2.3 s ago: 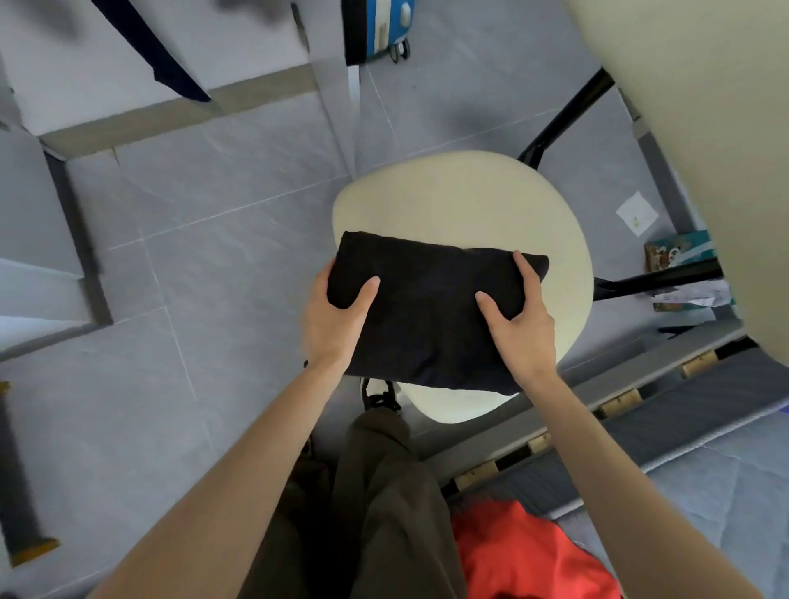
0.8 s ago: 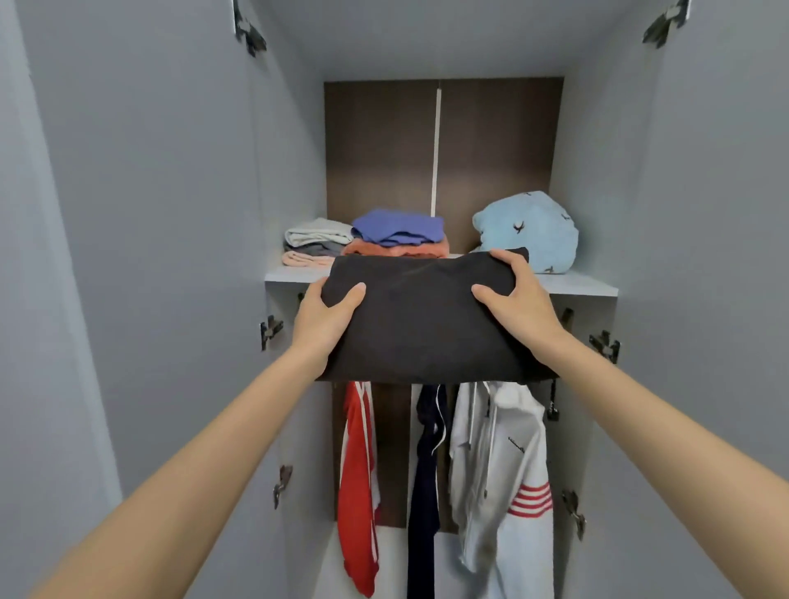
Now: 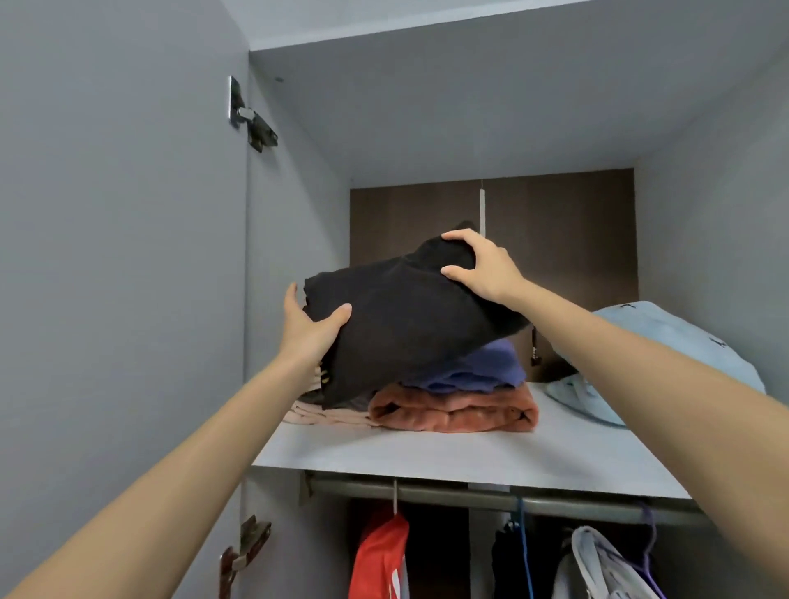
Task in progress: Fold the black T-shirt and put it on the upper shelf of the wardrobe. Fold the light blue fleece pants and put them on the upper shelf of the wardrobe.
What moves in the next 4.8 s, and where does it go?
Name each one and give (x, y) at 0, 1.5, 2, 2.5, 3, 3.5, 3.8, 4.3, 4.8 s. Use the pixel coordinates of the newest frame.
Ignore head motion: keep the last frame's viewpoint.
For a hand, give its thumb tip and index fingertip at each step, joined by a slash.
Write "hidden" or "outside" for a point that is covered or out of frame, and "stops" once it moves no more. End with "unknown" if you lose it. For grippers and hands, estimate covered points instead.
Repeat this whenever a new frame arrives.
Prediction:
black T-shirt: (401, 321) (354, 352) (340, 347) (340, 347) (340, 347) (340, 347) (340, 347) hidden hidden
left hand: (349, 301)/(297, 280) (339, 327)/(328, 336) (335, 311)/(325, 297) (337, 337)/(337, 313) (420, 491)/(423, 432) unknown
right hand: (442, 267)/(443, 237) (331, 324)/(325, 310) (349, 296)/(343, 293) (377, 321)/(368, 315) (517, 480)/(498, 461) unknown

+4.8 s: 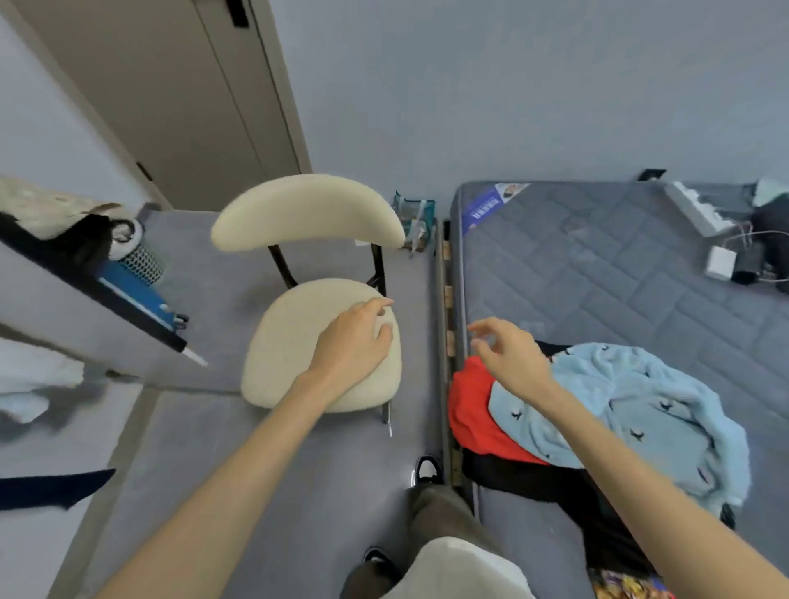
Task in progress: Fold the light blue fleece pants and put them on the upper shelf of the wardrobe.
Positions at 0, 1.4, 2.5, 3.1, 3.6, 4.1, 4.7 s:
light blue fleece pants: (629, 414) (629, 414) (492, 333) (349, 265) (267, 244) (247, 236) (221, 290)
left hand: (385, 318)/(390, 295) (548, 380)/(556, 371) (375, 163)/(362, 141) (315, 240)/(276, 176) (227, 153)/(174, 117) (169, 122)/(98, 88) (132, 202)/(35, 139)
right hand: (477, 342)/(469, 331) (587, 457)/(592, 448) (429, 303)/(439, 251) (321, 87)/(320, 113) (274, 110)/(280, 136) (253, 95)/(243, 56) (171, 199)/(149, 146)

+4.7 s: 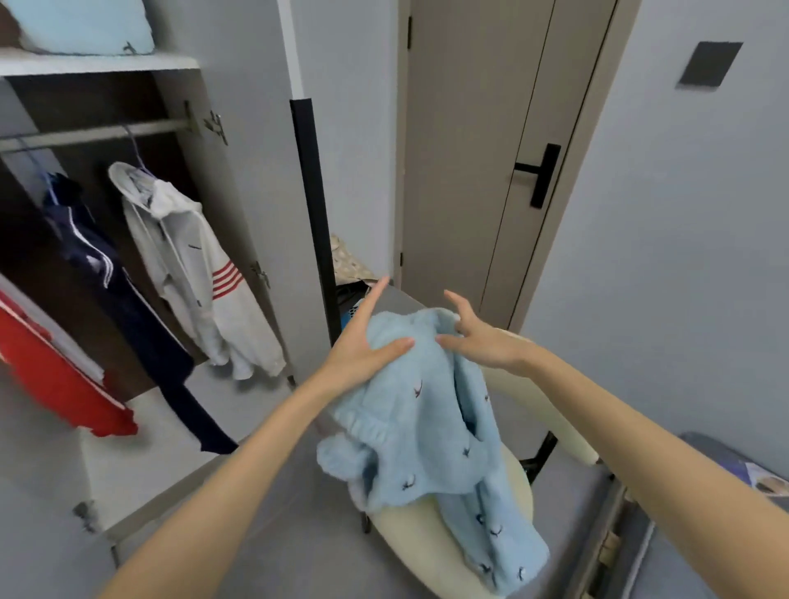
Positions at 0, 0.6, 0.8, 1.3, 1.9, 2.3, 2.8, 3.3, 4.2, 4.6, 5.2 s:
light blue fleece pants: (425, 432) (324, 502) (271, 544) outside outside outside outside outside outside outside (59, 530)
left hand: (415, 339)/(392, 277) (237, 316)/(243, 293) (149, 356)/(144, 320) outside outside outside outside outside outside outside (7, 389)/outside
right hand: (434, 340)/(441, 295) (322, 456)/(328, 374) (292, 374)/(276, 346) outside (87, 444)/(109, 410) (123, 422)/(150, 412) (154, 344)/(144, 355) outside (22, 426)/(56, 411) outside (140, 331)/(119, 328)

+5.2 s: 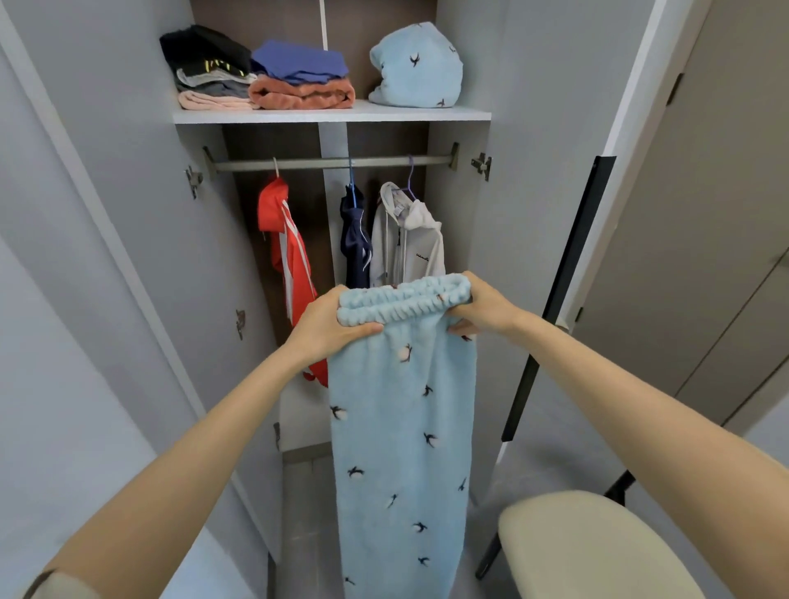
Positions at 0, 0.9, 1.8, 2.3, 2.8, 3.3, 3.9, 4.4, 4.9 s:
light blue fleece pants: (402, 432) (582, 381) outside outside outside outside outside outside outside
left hand: (383, 326)/(371, 304) (606, 355)/(569, 328) outside outside outside outside outside outside outside
right hand: (453, 314)/(439, 308) (639, 319)/(637, 300) outside outside outside outside/(668, 592) outside outside outside

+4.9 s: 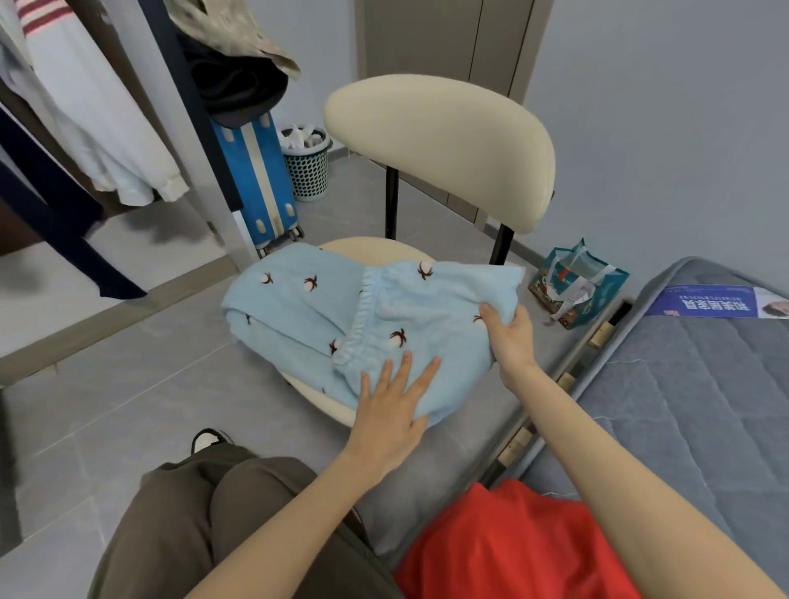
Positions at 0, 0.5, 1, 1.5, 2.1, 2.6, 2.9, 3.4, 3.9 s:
light blue fleece pants: (376, 327) (409, 352) (353, 313) (337, 310) (339, 311) (342, 306) (369, 315) (368, 303) (344, 306)
left hand: (422, 407)/(435, 357) (485, 409)/(517, 387) (329, 311)/(344, 320) (315, 315)/(273, 306) (400, 360)/(374, 303) (373, 372)/(373, 321) (405, 364)/(413, 317) (330, 289)/(334, 270) (335, 260)/(323, 239)
right hand: (483, 304)/(491, 300) (574, 322)/(593, 323) (412, 236)/(446, 226) (370, 294)/(372, 271) (415, 308)/(445, 289) (404, 313)/(440, 288) (445, 300)/(476, 269) (406, 248)/(418, 206) (360, 248)/(350, 230)

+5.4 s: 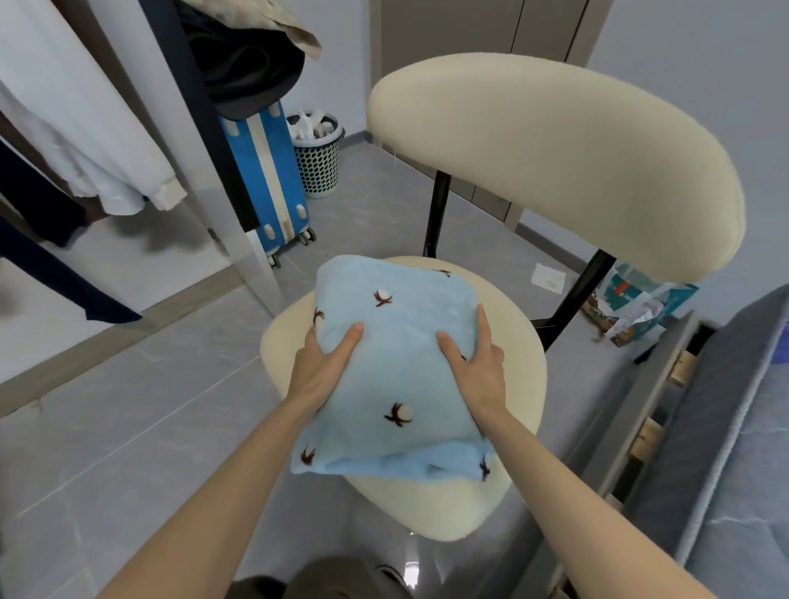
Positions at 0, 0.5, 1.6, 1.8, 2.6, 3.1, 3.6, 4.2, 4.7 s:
light blue fleece pants: (394, 368) (392, 364) outside hidden hidden hidden hidden hidden hidden
left hand: (359, 318)/(330, 312) (357, 319)/(342, 286) unknown
right hand: (438, 329)/(482, 302) (427, 329)/(461, 304) unknown

